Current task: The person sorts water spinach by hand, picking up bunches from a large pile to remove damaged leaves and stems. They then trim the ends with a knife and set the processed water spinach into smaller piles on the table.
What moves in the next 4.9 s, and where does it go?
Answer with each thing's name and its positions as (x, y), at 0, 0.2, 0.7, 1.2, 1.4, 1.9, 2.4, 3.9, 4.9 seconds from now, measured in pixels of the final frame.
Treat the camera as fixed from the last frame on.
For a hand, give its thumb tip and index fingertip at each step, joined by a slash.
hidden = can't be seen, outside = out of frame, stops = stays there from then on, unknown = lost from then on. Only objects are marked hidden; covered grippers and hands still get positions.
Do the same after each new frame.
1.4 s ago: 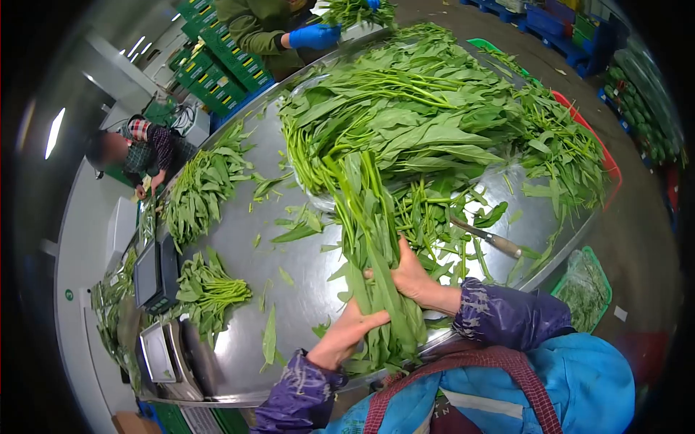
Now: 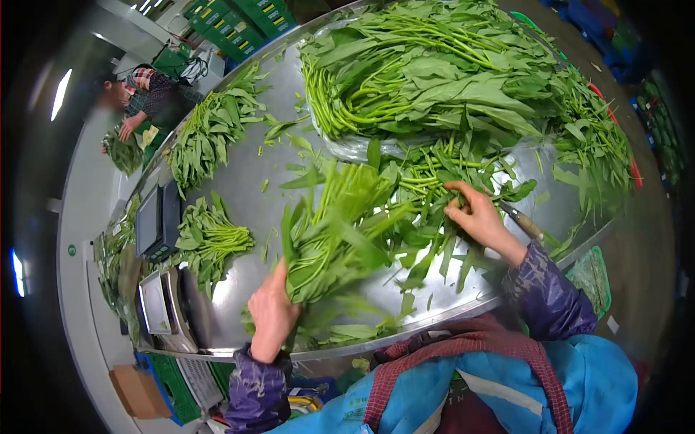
large bunch of water spinach: (335, 237) (335, 244) (342, 247) (355, 257) (356, 265) (359, 277) (357, 266) (358, 260) (337, 259)
left hand: (288, 292)/(293, 256) (286, 291)/(293, 260) (285, 302)/(295, 257) (294, 311)/(308, 268) (296, 311)/(314, 272) (299, 316)/(316, 281) (299, 315)/(310, 272) (304, 304)/(304, 268) (316, 309)/(292, 277)
right hand: (448, 214)/(449, 189) (444, 212)/(442, 189) (405, 226)/(406, 197) (407, 206)/(407, 173) (411, 190)/(415, 187) (428, 157)/(429, 149) (395, 245)/(395, 235) (413, 213)/(418, 198) (365, 232)/(357, 213)

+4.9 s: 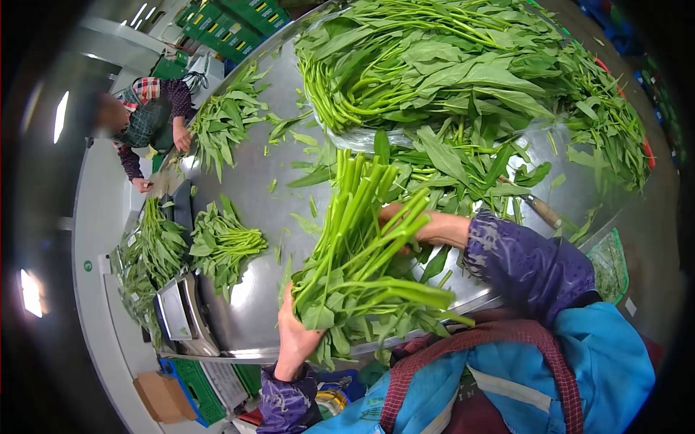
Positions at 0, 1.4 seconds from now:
large bunch of water spinach: (350, 258) (325, 268)
right hand: (376, 229)/(367, 209) (514, 135)/(485, 139)

